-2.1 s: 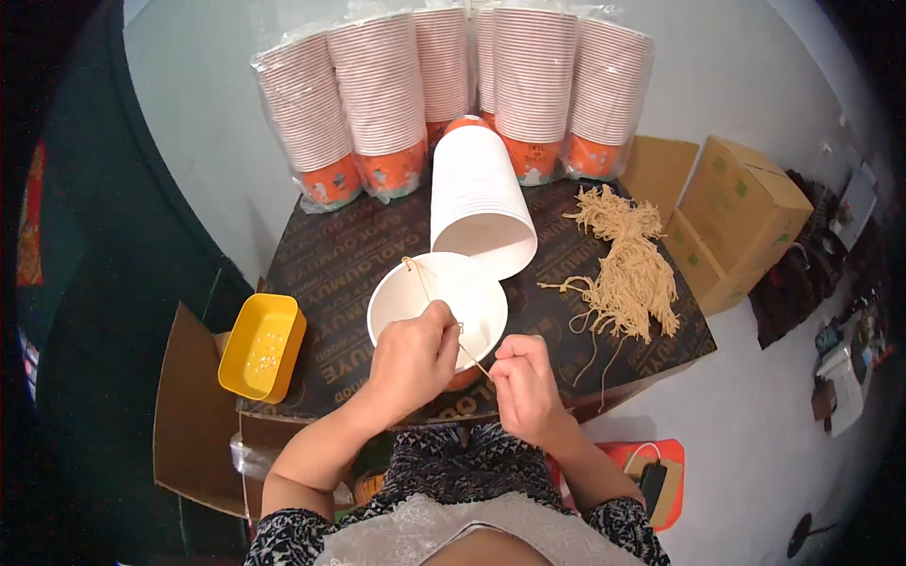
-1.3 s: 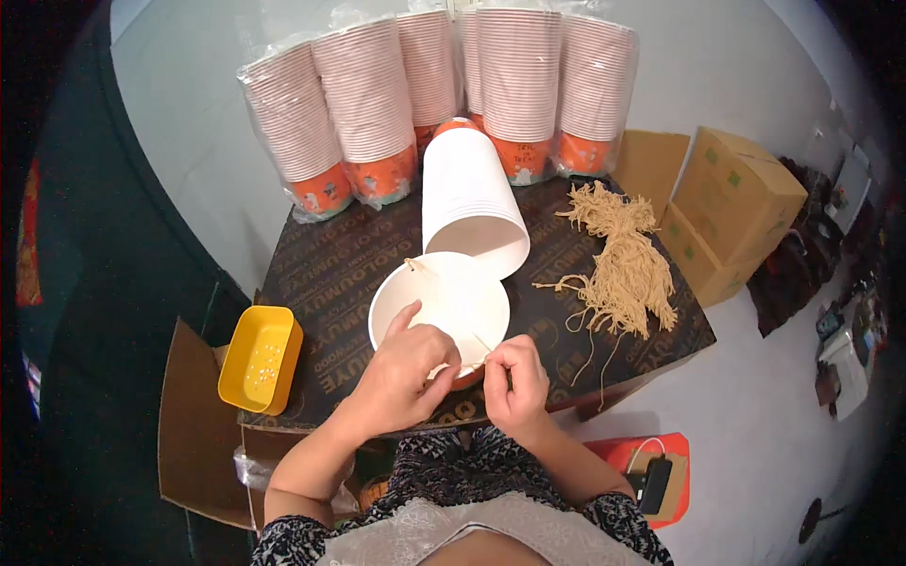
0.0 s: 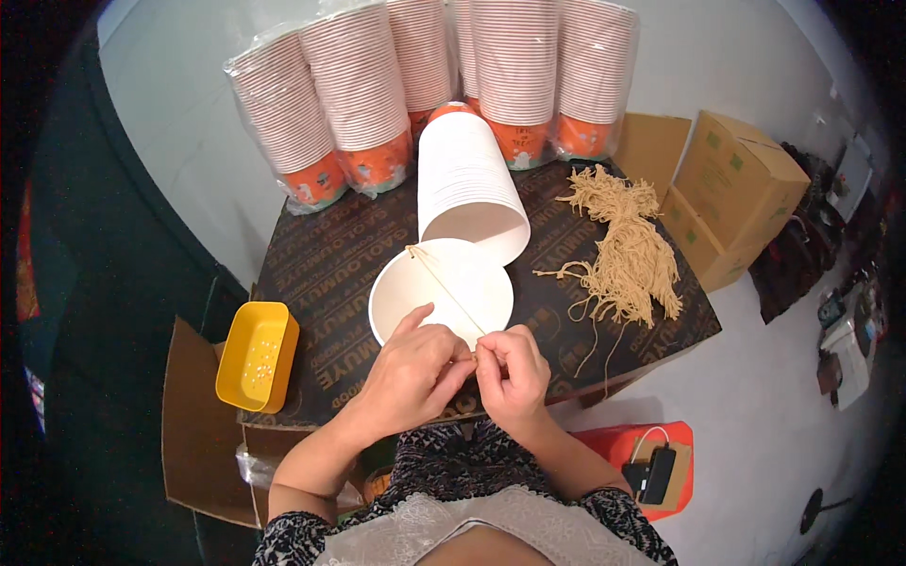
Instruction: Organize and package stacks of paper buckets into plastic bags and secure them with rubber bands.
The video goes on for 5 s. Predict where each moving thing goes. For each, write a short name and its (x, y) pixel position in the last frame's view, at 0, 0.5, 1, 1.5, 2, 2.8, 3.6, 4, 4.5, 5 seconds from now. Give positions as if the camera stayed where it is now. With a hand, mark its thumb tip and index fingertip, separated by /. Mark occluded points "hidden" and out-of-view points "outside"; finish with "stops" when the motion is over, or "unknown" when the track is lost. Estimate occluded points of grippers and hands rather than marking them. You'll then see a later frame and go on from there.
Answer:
orange paper bucket: (442, 303) (439, 302) (443, 302) (442, 304) (438, 301) (446, 300) (459, 302) (440, 308) (269, 224) (294, 244)
piece of tan twine: (456, 301) (453, 301) (455, 301) (458, 304) (452, 303) (457, 304) (496, 305) (496, 315) (315, 265) (317, 253)
left hand: (466, 365)/(456, 363) (463, 360)/(452, 358) (456, 362)/(454, 356) (456, 357)/(454, 351) (455, 362)/(460, 350) (469, 365)/(462, 357) (451, 360)/(445, 361) (387, 302)/(362, 295) (279, 207)/(278, 187) (357, 252)/(345, 238)
right hand: (482, 342)/(486, 341) (482, 350)/(489, 346) (480, 354)/(482, 349) (477, 358)/(478, 354) (480, 349)/(479, 353) (482, 350)/(486, 351) (519, 328)/(522, 337) (489, 364)/(492, 363) (522, 344)/(511, 335) (520, 294)/(517, 284)

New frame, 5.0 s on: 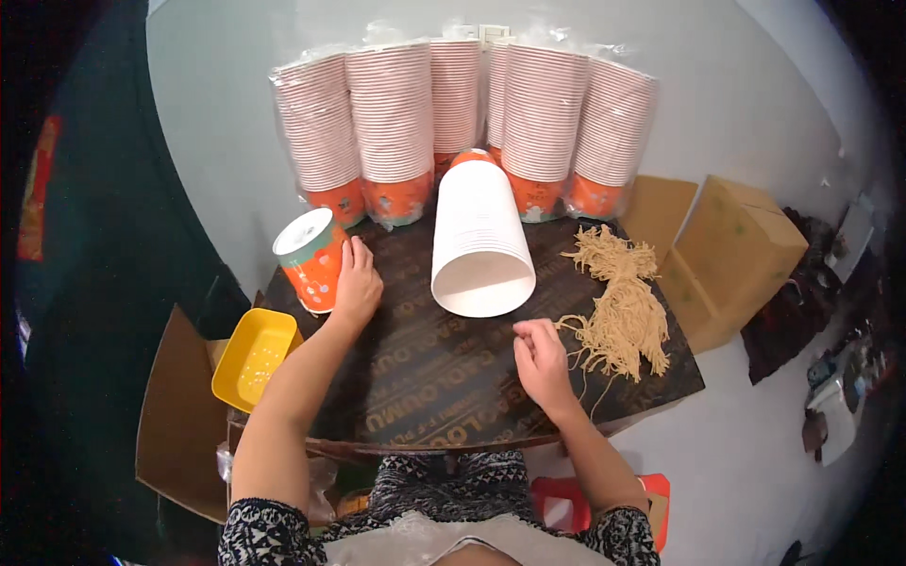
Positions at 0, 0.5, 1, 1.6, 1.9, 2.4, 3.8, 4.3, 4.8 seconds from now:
orange paper bucket: (483, 280) (485, 280) (484, 280) (468, 312) (444, 331) (428, 335) (401, 345) (405, 351) (402, 355)
left hand: (370, 279)/(360, 264) (393, 287)/(387, 280) (441, 292)/(431, 292) (399, 327)/(407, 300) (368, 351)/(386, 306) (374, 339)/(375, 298) (432, 393)/(423, 383) (434, 395)/(426, 386) (367, 368)/(360, 365)
right hand: (520, 339)/(519, 329) (526, 299)/(539, 293) (533, 291)/(541, 295) (527, 332)/(528, 352) (518, 345)/(499, 373) (498, 355)/(466, 384) (455, 387)/(444, 376) (439, 399)/(436, 391) (463, 399)/(465, 394)

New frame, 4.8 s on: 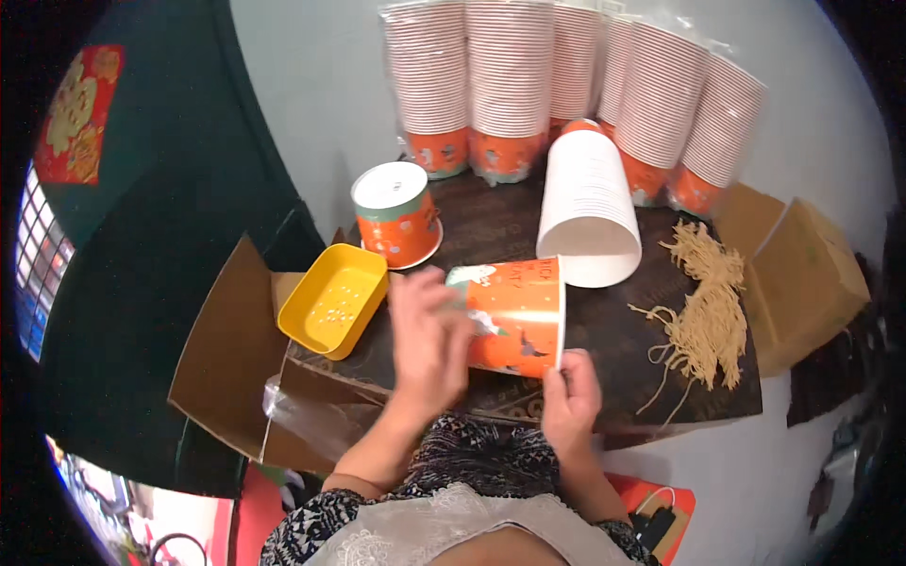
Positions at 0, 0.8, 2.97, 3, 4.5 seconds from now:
orange paper bucket: (507, 317) (518, 328) (520, 327) (520, 327) (536, 304)
left hand: (460, 325)/(456, 321) (438, 303)/(414, 255) (528, 386)/(526, 371) (527, 386)/(526, 372) (303, 292)/(307, 283)
right hand: (547, 372)/(551, 369) (580, 379)/(577, 367) (529, 394)/(532, 381) (529, 394)/(531, 382) (555, 376)/(556, 355)

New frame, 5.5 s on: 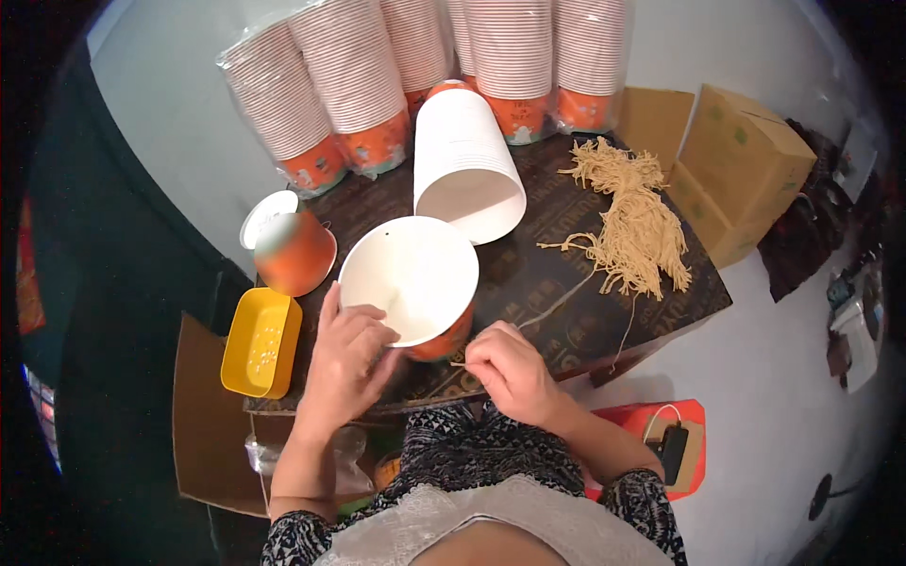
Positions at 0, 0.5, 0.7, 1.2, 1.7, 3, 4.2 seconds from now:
left hand: (390, 352)/(390, 341) (415, 361)/(411, 353) (417, 365)/(413, 354) (414, 325)/(423, 311) (431, 341)/(447, 325) (456, 364)/(468, 327) (423, 320)/(421, 315)
right hand: (471, 369)/(472, 360) (472, 357)/(479, 326) (471, 355)/(480, 324) (473, 356)/(479, 324) (469, 354)/(473, 322) (489, 359)/(499, 325) (475, 357)/(481, 362)

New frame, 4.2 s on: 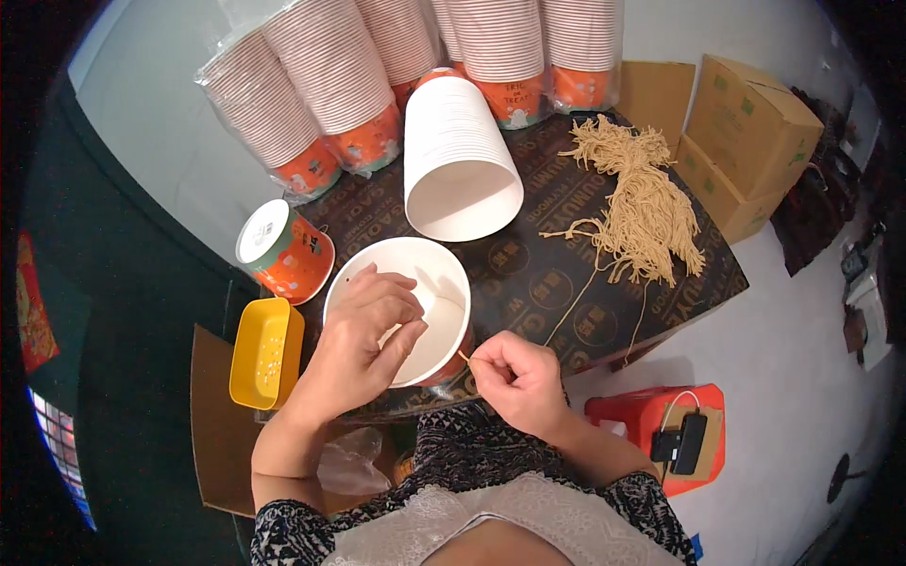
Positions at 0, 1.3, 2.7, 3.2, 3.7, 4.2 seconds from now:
orange paper bucket: (399, 311) (402, 310) (396, 307) (401, 293) (407, 276) (406, 270)
piece of tan twine: (558, 327) (558, 324) (556, 270) (560, 261) (562, 261) (555, 259)
left hand: (414, 328)/(411, 324) (445, 349)/(449, 345) (469, 331)/(466, 335) (470, 297)/(468, 309) (470, 278)/(461, 275) (461, 272)/(456, 262)
right hand: (473, 363)/(480, 368) (464, 352)/(470, 351) (498, 333)/(487, 333) (489, 302)/(478, 276) (485, 283)/(484, 275) (482, 267)/(467, 252)

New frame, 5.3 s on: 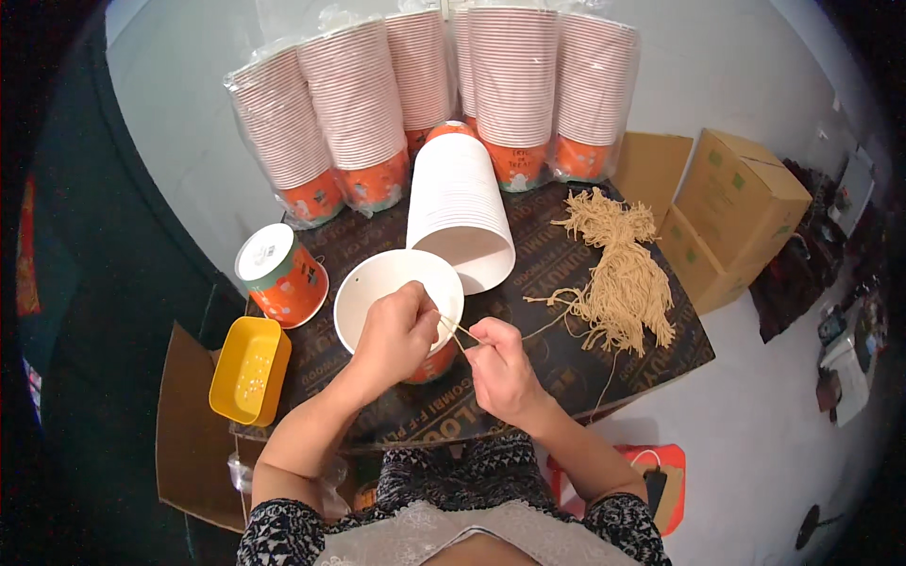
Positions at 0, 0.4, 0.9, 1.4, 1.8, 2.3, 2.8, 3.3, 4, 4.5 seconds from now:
orange paper bucket: (401, 316) (404, 320) (405, 320) (412, 316) (412, 313) (434, 362) (410, 337) (383, 318) stops
piece of tan twine: (527, 337) (537, 338) (528, 342) (534, 335) (495, 339) (519, 311) (495, 293) (458, 310) (444, 311) (440, 316)
left hand: (433, 317)/(426, 317) (438, 340)/(433, 332) (448, 345)/(439, 339) (446, 340)/(441, 333) (438, 341)/(432, 338) (379, 385)/(420, 378) (377, 394)/(375, 388) (442, 413)/(439, 393) (448, 410)/(448, 423) (431, 389)/(441, 406)
right hand: (472, 357)/(470, 353) (472, 332)/(472, 333) (460, 340)/(464, 338) (467, 339)/(457, 344) (505, 331)/(505, 338) (524, 298)/(520, 306) (544, 287)/(531, 285) (523, 314)/(511, 315) (465, 403)/(454, 391) (460, 396)/(464, 396)

